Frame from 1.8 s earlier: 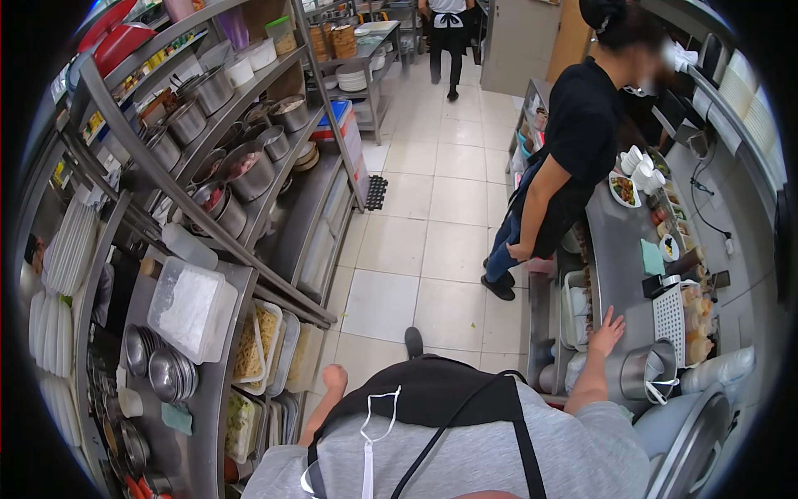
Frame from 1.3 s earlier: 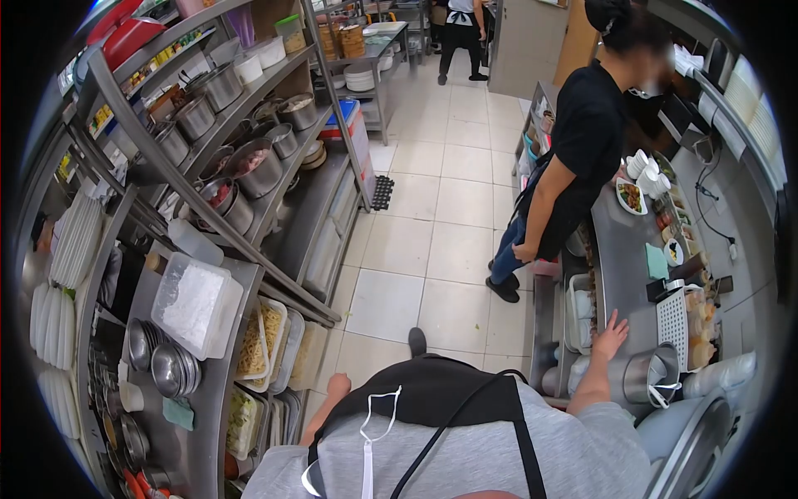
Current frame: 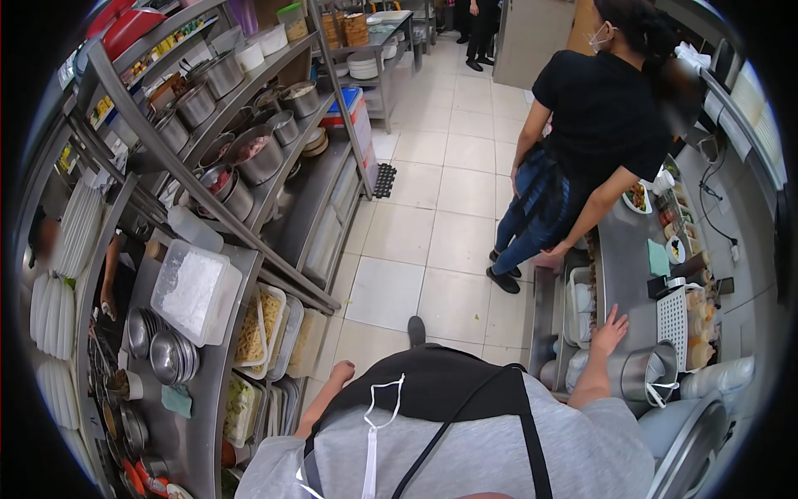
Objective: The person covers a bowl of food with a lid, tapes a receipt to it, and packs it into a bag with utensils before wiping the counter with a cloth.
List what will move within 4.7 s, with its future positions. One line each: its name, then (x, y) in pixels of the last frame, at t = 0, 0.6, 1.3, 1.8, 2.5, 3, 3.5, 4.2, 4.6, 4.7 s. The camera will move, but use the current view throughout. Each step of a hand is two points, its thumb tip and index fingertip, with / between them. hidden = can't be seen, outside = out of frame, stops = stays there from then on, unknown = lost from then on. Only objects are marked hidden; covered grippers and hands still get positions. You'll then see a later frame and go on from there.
white paper bowl of food: (126, 385) (126, 385) (126, 385) (126, 385) (126, 385) (126, 385) (132, 387) (115, 382) (162, 342) (219, 332)
left hand: (351, 370)/(354, 366) (355, 371)/(356, 369) (402, 328)/(410, 339) (408, 343)/(412, 363) (138, 388)/(144, 385) (134, 401)/(136, 399) (131, 392)/(135, 393) (118, 404)/(120, 398) (151, 357)/(157, 350) (197, 342)/(203, 337)
right hand: (597, 332)/(619, 305) (596, 330)/(619, 305) (597, 324)/(617, 302) (577, 305)/(593, 284) (421, 296)/(413, 271) (397, 324)/(398, 299) (421, 359)/(429, 335) (209, 320)/(201, 300) (282, 330)/(282, 310) (358, 345)/(366, 326)

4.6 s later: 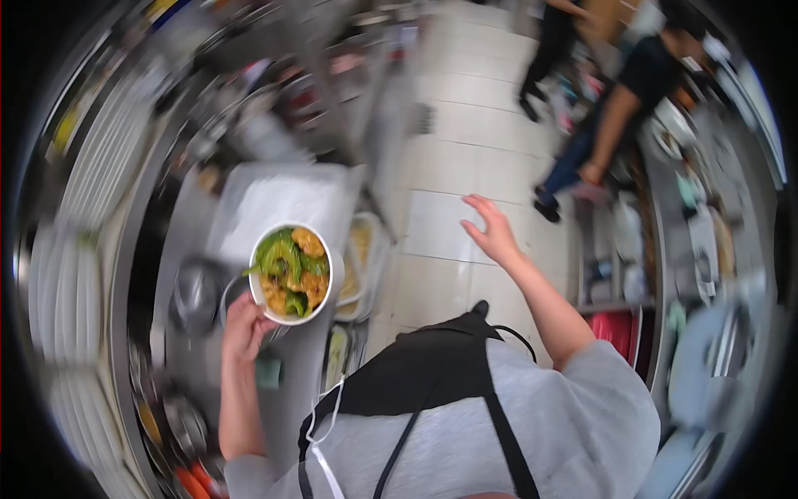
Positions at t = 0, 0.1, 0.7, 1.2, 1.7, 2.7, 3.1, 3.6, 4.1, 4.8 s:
white paper bowl of food: (291, 273) (393, 236) (646, 217) (674, 201) (685, 205) (689, 206) (689, 207) (687, 203) (690, 200) (693, 194)
clear round plastic lid: hidden hidden hidden hidden hidden hidden (730, 208) (695, 201) (695, 196) (697, 191)
left hand: (263, 306)/(270, 292) (354, 259)/(362, 251) (627, 202)/(626, 203) (661, 188)/(659, 190) (674, 193)/(672, 194) (679, 195)/(676, 196) (683, 195)/(681, 195) (683, 191)/(682, 192) stops
right hand: (470, 223)/(472, 201) (545, 229)/(551, 209) (701, 284)/(707, 281) (769, 196)/(774, 187) unknown

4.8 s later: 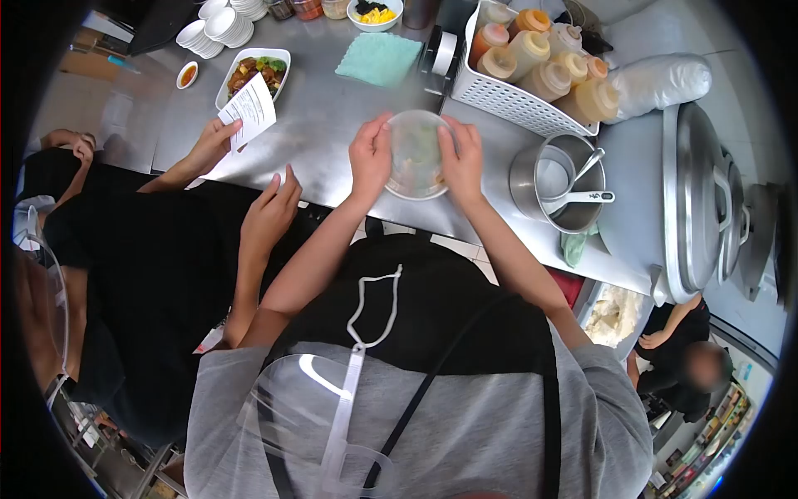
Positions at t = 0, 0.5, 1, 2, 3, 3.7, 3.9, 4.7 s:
white paper bowl of food: (416, 157) (415, 162) (416, 165) (416, 165) (413, 166) (415, 177) (415, 177) (411, 169)
clear round plastic lid: (416, 153) (415, 158) (413, 161) (417, 166) (414, 166) (415, 176) (415, 176) (411, 167)
left hand: (384, 125)/(387, 118) (396, 126)/(397, 128) (406, 155)/(399, 123) (435, 97)/(425, 98) (370, 164)/(371, 154) (431, 83)/(437, 96) (443, 99)/(434, 104) (385, 135)/(384, 136)
right hand: (442, 129)/(443, 121) (435, 126)/(433, 133) (416, 158)/(432, 120) (409, 239)/(404, 238) (449, 164)/(443, 146) (431, 200)/(421, 194) (423, 246)/(414, 241) (430, 201)/(440, 190)

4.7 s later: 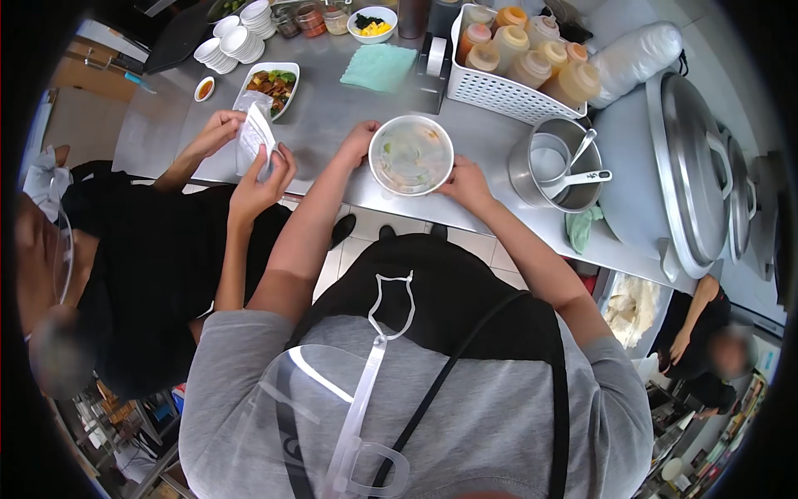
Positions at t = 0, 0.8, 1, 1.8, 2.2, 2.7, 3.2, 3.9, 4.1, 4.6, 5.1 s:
white paper receipt: (258, 132) (258, 132) (258, 132) (258, 132) (258, 132) (336, 152) (357, 141) (415, 202) (408, 193) (397, 164) (397, 164)
left hand: (388, 134)/(387, 135) (424, 95)/(427, 97) (429, 92)/(430, 96) (411, 56)/(412, 51) (344, 79)/(349, 62) (367, 122)/(386, 90) (376, 106)/(388, 63) (416, 168)/(417, 140) (410, 159)/(414, 134) (385, 173)/(369, 145) (371, 306)/(362, 307)
right hand: (432, 189)/(441, 180) (433, 94)/(430, 95) (428, 138)/(426, 144) (425, 122)/(422, 119) (337, 149)/(336, 146) (357, 157)/(377, 149) (381, 141)/(386, 152) (426, 186)/(433, 198) (426, 184)/(434, 197) (430, 212)/(433, 214) (349, 263)/(350, 263)

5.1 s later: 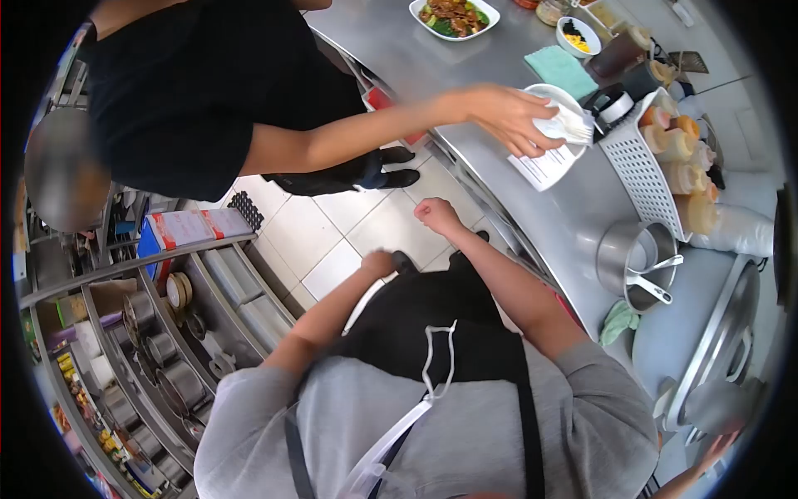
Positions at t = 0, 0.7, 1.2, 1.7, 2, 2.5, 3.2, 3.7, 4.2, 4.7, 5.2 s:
white paper bowl of food: (550, 122) (550, 122) (550, 122) (550, 122) (550, 122) (550, 122) (550, 122) (550, 122) (550, 122) (583, 140) (619, 163)
clear round plastic lid: (552, 120) (552, 120) (552, 120) (552, 120) (552, 120) (552, 120) (552, 120) (552, 120) (552, 120) (587, 138) (624, 161)
red carrier bag: hidden (395, 112) (389, 110) (386, 212) (465, 194) (605, 156) (623, 124) (634, 72) (687, 102) outside (548, 11)
packet of utensils and napkin: (557, 122) (557, 122) (557, 122) (557, 122) (557, 122) (557, 122) (557, 122) (557, 122) (557, 122) (557, 122) (540, 129)
left hand: (400, 265)/(389, 259) (396, 289)/(377, 272) (393, 272)/(377, 260) (380, 200)/(400, 189) (412, 101)/(422, 104) (566, 41)/(574, 50) (488, 34)/outside outside unknown
right hand: (416, 213)/(416, 213) (411, 130)/(413, 133) (401, 128)/(405, 131) (408, 216)/(435, 160) (539, 255)/(526, 234) (616, 278)/(633, 237) (715, 211)/(720, 220) unknown

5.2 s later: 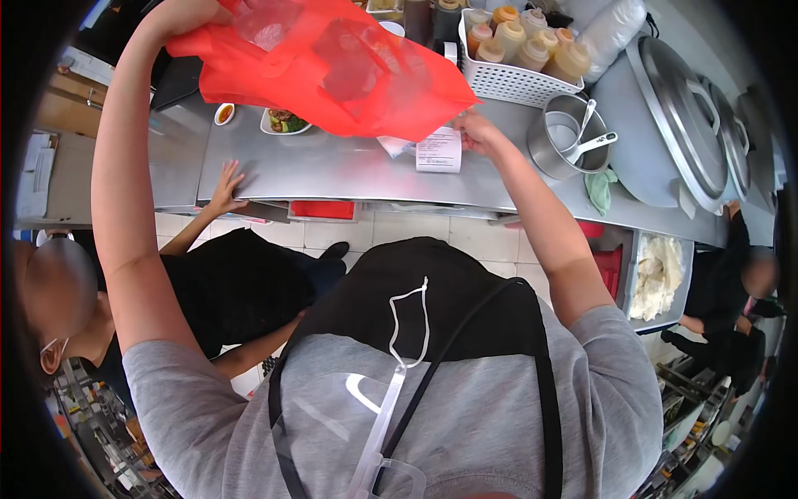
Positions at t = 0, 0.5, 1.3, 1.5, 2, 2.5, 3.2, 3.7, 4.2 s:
white paper bowl of food: (480, 99) (520, 87) (423, 60) (424, 116) (412, 138) (415, 147) hidden hidden hidden
clear round plastic lid: (481, 93) (520, 82) (423, 54) (424, 112) (412, 134) (415, 143) hidden hidden hidden
white paper receipt: (439, 150) (543, 131) (462, 105) (457, 154) (439, 172) (440, 171) hidden hidden hidden
red carrier bag: (334, 69) (361, 81) (431, 126) (439, 120) (430, 141) (429, 150) (384, 92) (148, 119) (152, 75)
packet of utensils and napkin: (399, 145) (517, 83) (416, 68) (420, 127) (409, 150) (405, 153) hidden hidden hidden
left hand: (228, 22)/(249, 4) (264, 46)/(297, 22) (388, 104)/(394, 75) (389, 135)/(396, 85) (376, 150)/(392, 100) (354, 171)/(376, 122) (301, 43)/(308, 36) (88, 91)/(87, 81) (115, 67)/(116, 60)
right hand: (452, 124)/(452, 99) (564, 105)/(556, 71) (478, 69)/(464, 35) (469, 124)/(454, 93) (440, 139)/(436, 119) (505, 161)/(509, 122) (525, 40)/(509, 28) (478, 92)/(474, 90) (411, 90)/(414, 89)

